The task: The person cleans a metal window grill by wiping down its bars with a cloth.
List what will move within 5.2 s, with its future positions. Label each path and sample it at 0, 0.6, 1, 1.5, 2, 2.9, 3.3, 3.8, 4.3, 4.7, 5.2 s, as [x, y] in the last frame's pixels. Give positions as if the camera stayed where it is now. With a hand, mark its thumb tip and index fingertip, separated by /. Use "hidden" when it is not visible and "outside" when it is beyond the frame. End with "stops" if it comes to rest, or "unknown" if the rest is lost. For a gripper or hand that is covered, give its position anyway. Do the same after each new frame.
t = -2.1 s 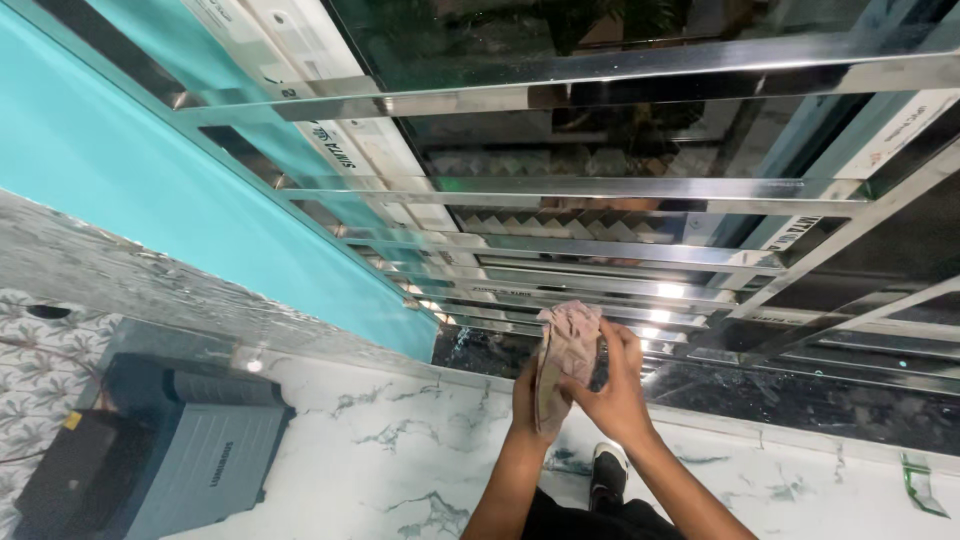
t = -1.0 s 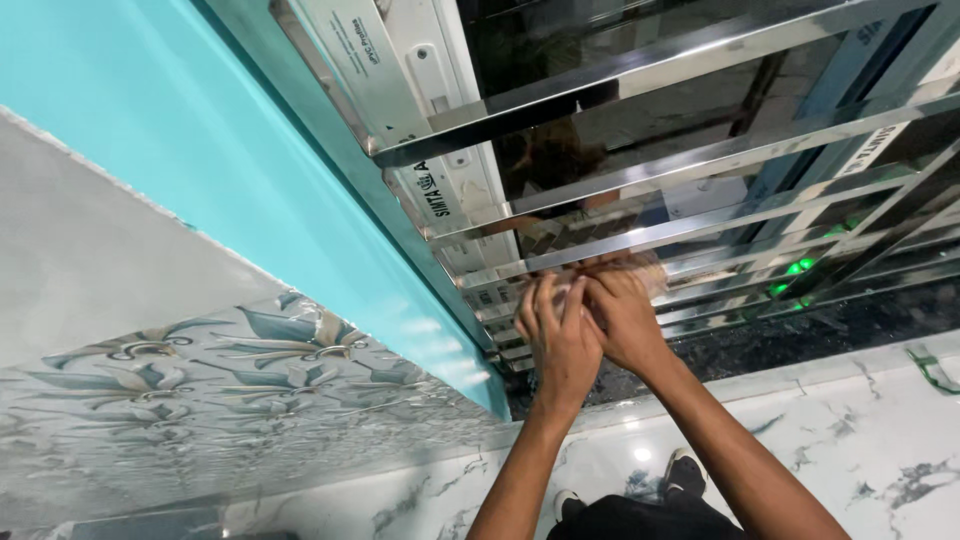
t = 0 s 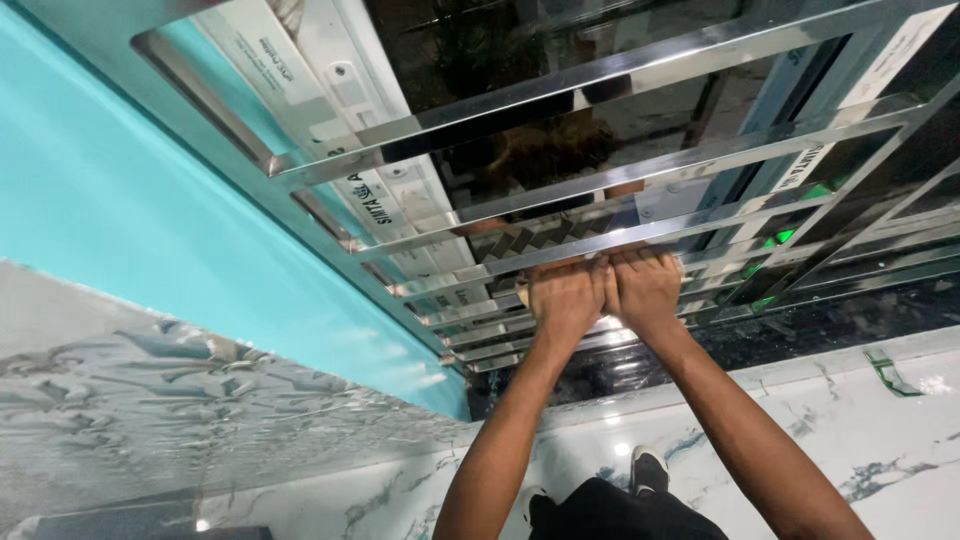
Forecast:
pink and yellow patterned cloth: [602, 279] [613, 268] [597, 289] [624, 272] [699, 287] [717, 312] [654, 331] [591, 386] [610, 395] [637, 381] [664, 369]
left hand: [610, 268]/[585, 275] [615, 275]/[600, 254] [602, 253]/[591, 256] [613, 288]/[607, 262] [689, 302]/[694, 278] [702, 332]/[725, 307] [681, 349]/[689, 336] [573, 390]/[576, 384] [596, 379]/[596, 378] [613, 363]/[606, 363] [643, 367]/[643, 335]
right hand: [608, 274]/[615, 264] [616, 274]/[630, 244] [612, 257]/[620, 250] [647, 282]/[644, 253] [722, 310]/[719, 287] [735, 323]/[734, 314] [681, 347]/[672, 337] [604, 372]/[596, 363] [602, 376]/[611, 349] [649, 362]/[651, 373] [686, 343]/[680, 344]

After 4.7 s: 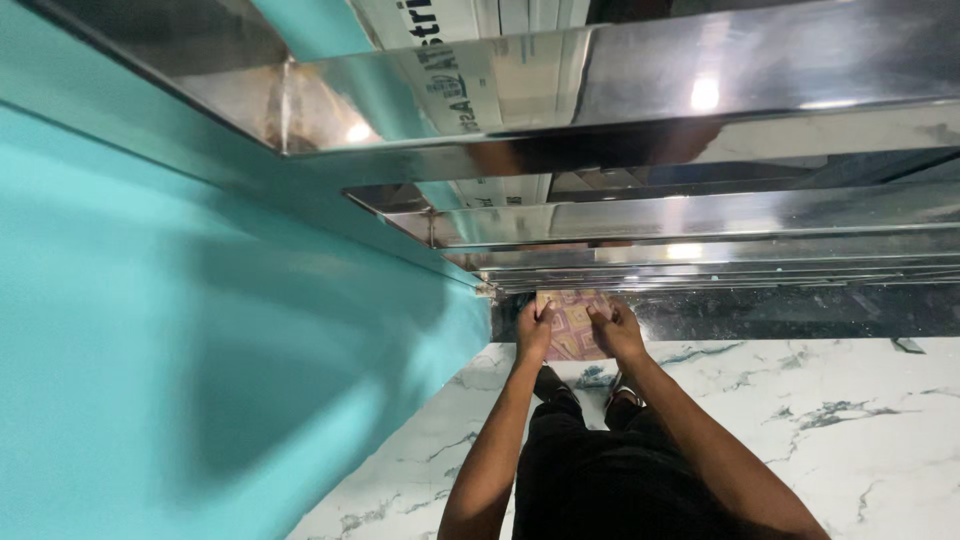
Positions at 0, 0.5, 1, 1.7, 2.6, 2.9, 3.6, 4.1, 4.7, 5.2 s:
pink and yellow patterned cloth: [573, 324] [604, 317] [634, 317] [716, 315] [784, 317] [774, 311] [779, 328] [807, 292] [806, 293] [775, 292]
left hand: [554, 304]/[552, 302] [582, 312]/[588, 283] [609, 311]/[619, 281] [704, 321]/[709, 298] [761, 293]/[757, 269] [747, 300]/[746, 265] [742, 302]/[740, 303] [777, 291]/[759, 276] [794, 308]/[789, 273] [780, 307]/[765, 274]
right hand: [587, 309]/[588, 319] [633, 297]/[631, 296] [652, 309]/[663, 275] [750, 307]/[740, 285] [817, 317]/[822, 288] [800, 310]/[806, 281] [791, 317]/[793, 309] [831, 297]/[861, 261] [827, 297]/[816, 273] [793, 296]/[782, 279]

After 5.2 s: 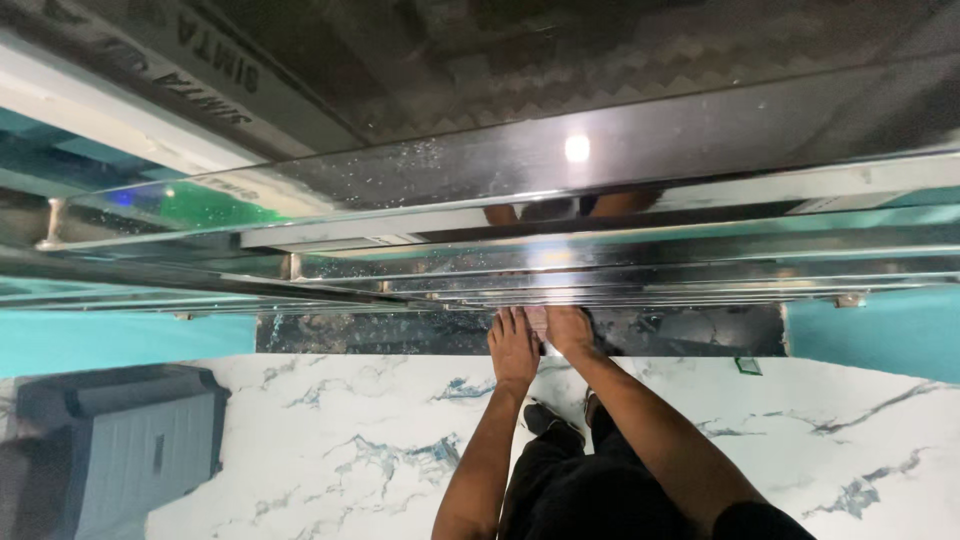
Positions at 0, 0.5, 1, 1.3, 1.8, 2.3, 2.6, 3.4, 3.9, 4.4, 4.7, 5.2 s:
pink and yellow patterned cloth: [535, 321] [610, 318] [552, 323] [587, 326] [614, 320] [681, 316] [704, 307] [684, 300] [547, 293] [502, 290] [488, 296] [511, 267]
left hand: [535, 336]/[517, 306] [606, 337]/[597, 304] [540, 331]/[540, 301] [578, 345]/[569, 308] [611, 338]/[599, 301] [663, 338]/[659, 299] [689, 314]/[664, 288] [670, 304]/[658, 298] [553, 303]/[539, 294] [482, 285]/[477, 273] [468, 290]/[460, 275] [509, 270]/[488, 235]
right hand: [556, 322]/[549, 306] [624, 321]/[625, 292] [571, 330]/[566, 305] [601, 326]/[608, 313] [627, 327]/[634, 297] [704, 319]/[704, 293] [722, 326]/[729, 306] [702, 300]/[716, 275] [564, 298]/[565, 272] [514, 294]/[515, 270] [498, 300]/[506, 270] [530, 292]/[519, 265]

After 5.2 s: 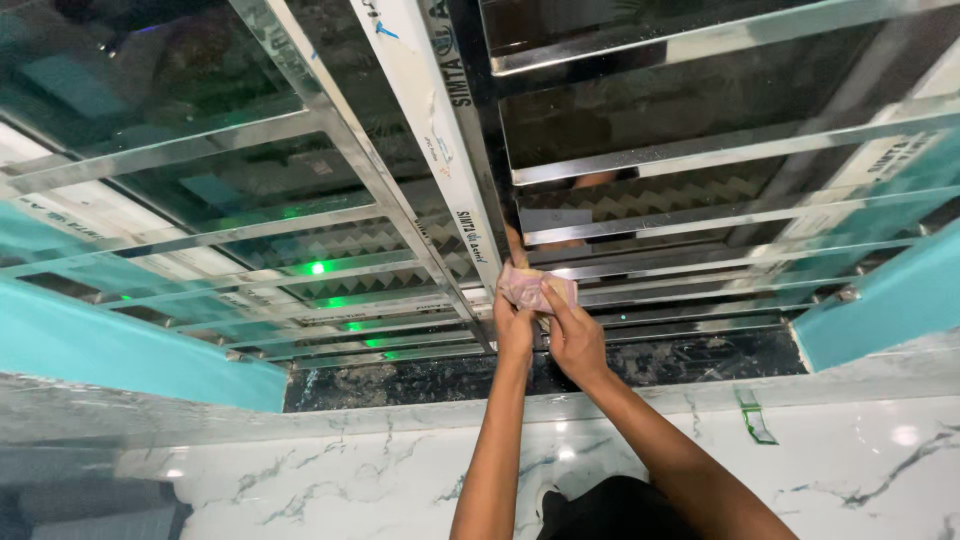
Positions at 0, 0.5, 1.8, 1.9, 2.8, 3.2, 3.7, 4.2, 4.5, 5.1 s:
pink and yellow patterned cloth: [534, 291] [551, 301] [721, 309] [761, 309] [800, 264] [722, 270] [610, 271] [610, 264] [622, 239] [802, 227]
left hand: [529, 295]/[509, 262] [528, 303]/[534, 275] [700, 319]/[710, 290] [736, 320]/[752, 291] [776, 298]/[764, 241] [705, 295]/[685, 247] [609, 306]/[597, 272] [608, 284]/[597, 236] [622, 258]/[614, 221] [781, 247]/[801, 201]
right hand: [553, 315]/[547, 285] [581, 313]/[574, 288] [740, 311]/[741, 291] [786, 311]/[791, 293] [832, 272]/[839, 244] [751, 286]/[754, 245] [650, 290]/[640, 264] [614, 282]/[618, 235] [614, 258]/[631, 224] [809, 242]/[809, 208]

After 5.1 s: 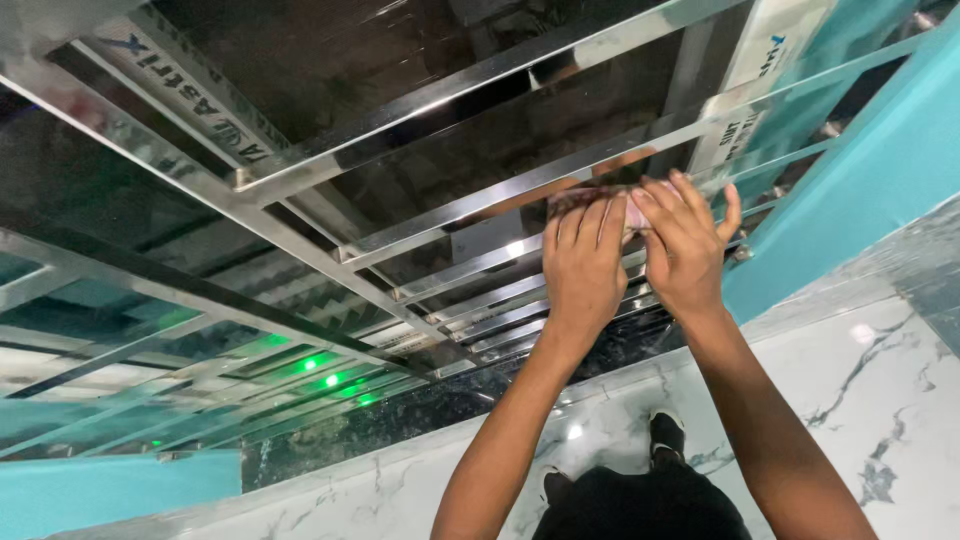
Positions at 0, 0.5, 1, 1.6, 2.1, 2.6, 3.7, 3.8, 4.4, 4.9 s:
pink and yellow patterned cloth: [630, 212] [753, 190] [769, 185] [754, 215] [752, 236] [748, 244] [501, 211] [457, 211] [539, 201] [722, 125]
left hand: [617, 232]/[618, 190] [741, 218]/[749, 176] [750, 200]/[756, 150] [760, 239]/[776, 207] [750, 247]/[748, 215] [737, 246]/[737, 209] [487, 263]/[476, 205] [452, 257]/[428, 204] [540, 235]/[520, 172] [686, 157]/[694, 97]
right hand: [644, 223]/[634, 193] [755, 212]/[763, 184] [767, 211]/[787, 188] [764, 253]/[770, 238] [749, 264]/[762, 235] [751, 270]/[772, 219] [557, 241]/[532, 196] [505, 247]/[476, 183] [555, 230]/[535, 161] [716, 152]/[739, 89]

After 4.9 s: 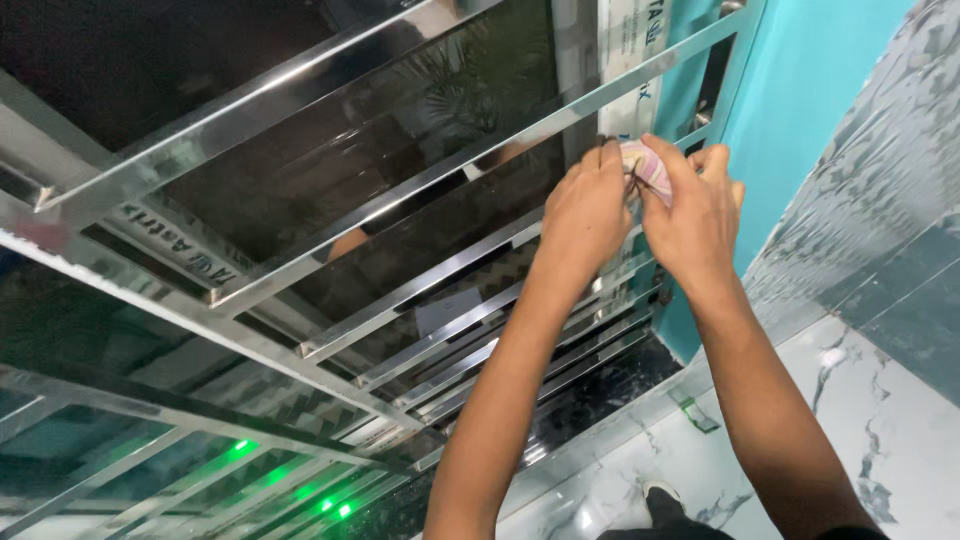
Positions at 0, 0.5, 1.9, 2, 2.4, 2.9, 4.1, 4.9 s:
pink and yellow patterned cloth: [642, 168] [705, 177] [581, 144] [576, 184] [557, 303] [457, 379] [384, 230] [502, 167]
left hand: [619, 197]/[616, 150] [695, 181]/[703, 130] [547, 178]/[560, 121] [550, 231]/[558, 174] [531, 339]/[515, 311] [432, 401]/[450, 378] [354, 250]/[339, 204] [529, 156]/[489, 176]
right hand: [642, 190]/[649, 140] [715, 205]/[722, 160] [594, 170]/[574, 102] [598, 203]/[574, 147] [566, 319]/[547, 274] [474, 414]/[465, 332] [422, 225]/[387, 194] [496, 125]/[527, 144]

